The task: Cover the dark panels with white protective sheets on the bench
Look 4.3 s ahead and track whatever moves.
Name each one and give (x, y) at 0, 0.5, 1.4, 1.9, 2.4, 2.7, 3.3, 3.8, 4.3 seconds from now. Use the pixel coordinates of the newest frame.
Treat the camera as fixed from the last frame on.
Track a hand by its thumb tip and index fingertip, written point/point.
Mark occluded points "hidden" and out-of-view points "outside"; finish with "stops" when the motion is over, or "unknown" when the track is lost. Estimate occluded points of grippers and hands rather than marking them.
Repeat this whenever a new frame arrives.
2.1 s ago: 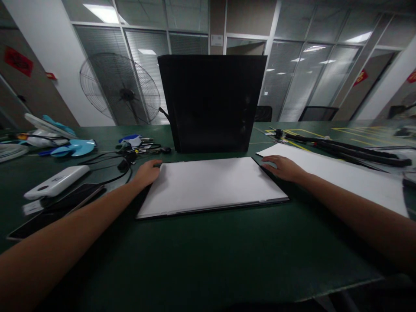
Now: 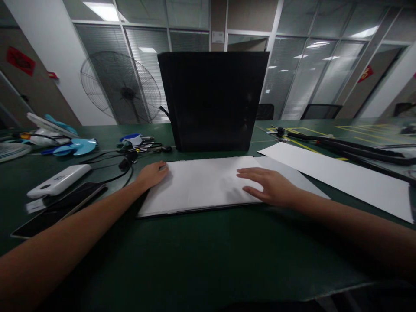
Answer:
opaque white sheet: (328, 172) (328, 172) (328, 172) (328, 172) (330, 172) (330, 172) (272, 178) (236, 181) (215, 182)
translucent white sheet: (250, 179) (223, 181) (213, 183) (211, 183) (211, 183) (211, 183) (211, 183) (211, 183) hidden
right hand: (246, 189)/(237, 178) (249, 178)/(246, 177) (260, 174)/(255, 170) (271, 163)/(268, 157) unknown

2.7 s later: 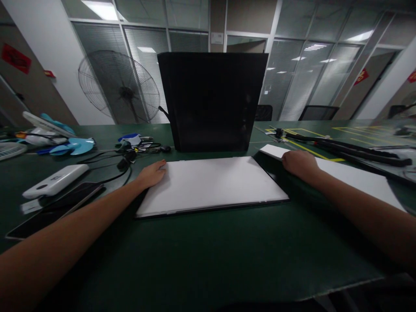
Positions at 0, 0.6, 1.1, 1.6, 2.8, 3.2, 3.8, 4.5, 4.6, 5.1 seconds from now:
opaque white sheet: (328, 172) (272, 177) (236, 180) (216, 181) (212, 182) (212, 182) (213, 182) (214, 181) (214, 180) (211, 171)
left hand: (163, 170)/(166, 163) (167, 166)/(167, 164) (173, 166)/(167, 164) (165, 171)/(167, 162) (168, 170)/(167, 163) (168, 170)/(169, 163) (168, 170)/(168, 163) (169, 169)/(169, 163) (169, 169)/(169, 163) (160, 168)/(170, 166)
right hand: (283, 160)/(286, 164) (245, 198)/(239, 193) (250, 182)/(249, 178) (255, 170)/(255, 165) (258, 173)/(258, 171) (258, 172)/(260, 171) (254, 186)/(244, 171) (251, 208)/(236, 199) (252, 207)/(239, 203) (261, 191)/(247, 190)

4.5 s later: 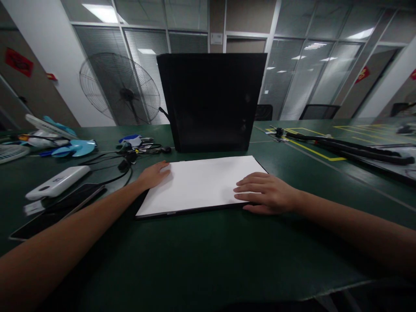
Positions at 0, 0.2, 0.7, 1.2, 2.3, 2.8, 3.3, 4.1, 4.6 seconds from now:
dark flat display panel: (211, 185) (211, 185) (210, 183) (212, 172) hidden hidden (274, 171) (200, 196) (204, 196)
opaque white sheet: (211, 182) (211, 181) (208, 172) (202, 162) hidden hidden (303, 163) (303, 163) (317, 168)
left hand: (168, 170)/(169, 164) (168, 170)/(168, 164) (160, 169)/(169, 167) (162, 175)/(168, 166) (167, 169)/(170, 165) (166, 169)/(170, 167) (165, 164)/(170, 167) (161, 166)/(163, 168) (164, 171)/(163, 171)
right hand: (249, 209)/(234, 200) (249, 208)/(236, 204) (258, 191)/(244, 191) (261, 174)/(253, 167) unknown

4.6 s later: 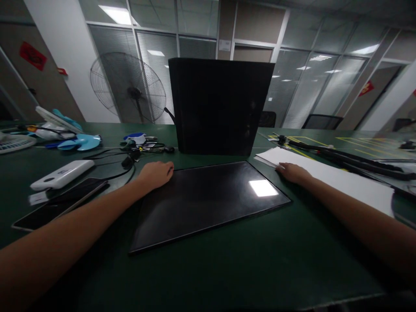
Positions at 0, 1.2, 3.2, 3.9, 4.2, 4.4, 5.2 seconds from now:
dark flat display panel: (209, 198) (210, 188) (213, 193) stops
opaque white sheet: (322, 178) (302, 182) (220, 190) (212, 189) stops
translucent white sheet: hidden hidden (330, 180) (325, 179) (325, 177) (316, 174) (240, 188)
left hand: (173, 171)/(171, 170) (189, 181)/(185, 168) (172, 175)/(178, 167) (173, 171)/(179, 168) (173, 172)/(179, 169) (171, 173)/(178, 168) (175, 169)/(178, 168)
right hand: (276, 168)/(279, 168) (261, 177)/(270, 179) unknown

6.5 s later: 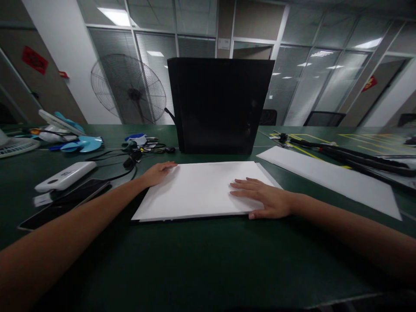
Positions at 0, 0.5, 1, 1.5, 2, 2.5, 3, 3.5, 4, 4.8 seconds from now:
left hand: (172, 170)/(177, 166) (173, 172)/(178, 166) (175, 173)/(178, 166) (174, 174)/(177, 167) (175, 174)/(177, 167) (176, 174)/(178, 167) (179, 174)/(181, 167) stops
right hand: (251, 218)/(231, 193) (251, 219)/(231, 196) (250, 220)/(231, 196) (258, 174)/(261, 169) (255, 175)/(256, 166) (262, 204)/(245, 176) (267, 218)/(241, 188) (278, 221)/(247, 183) (281, 213)/(255, 186) (281, 210)/(253, 182)

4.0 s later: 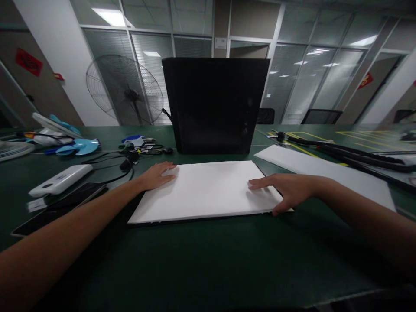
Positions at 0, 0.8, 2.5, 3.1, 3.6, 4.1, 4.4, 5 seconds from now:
translucent white sheet: (324, 172) (324, 172) hidden (261, 188) (231, 189) (227, 189) (218, 189) (211, 189)
left hand: (176, 176)/(176, 167) (175, 176)/(176, 167) (170, 172)/(170, 166) (171, 167)/(171, 168) (173, 174)/(171, 168) (173, 175)/(171, 168) (171, 176)/(170, 168) (166, 174)/(171, 168)

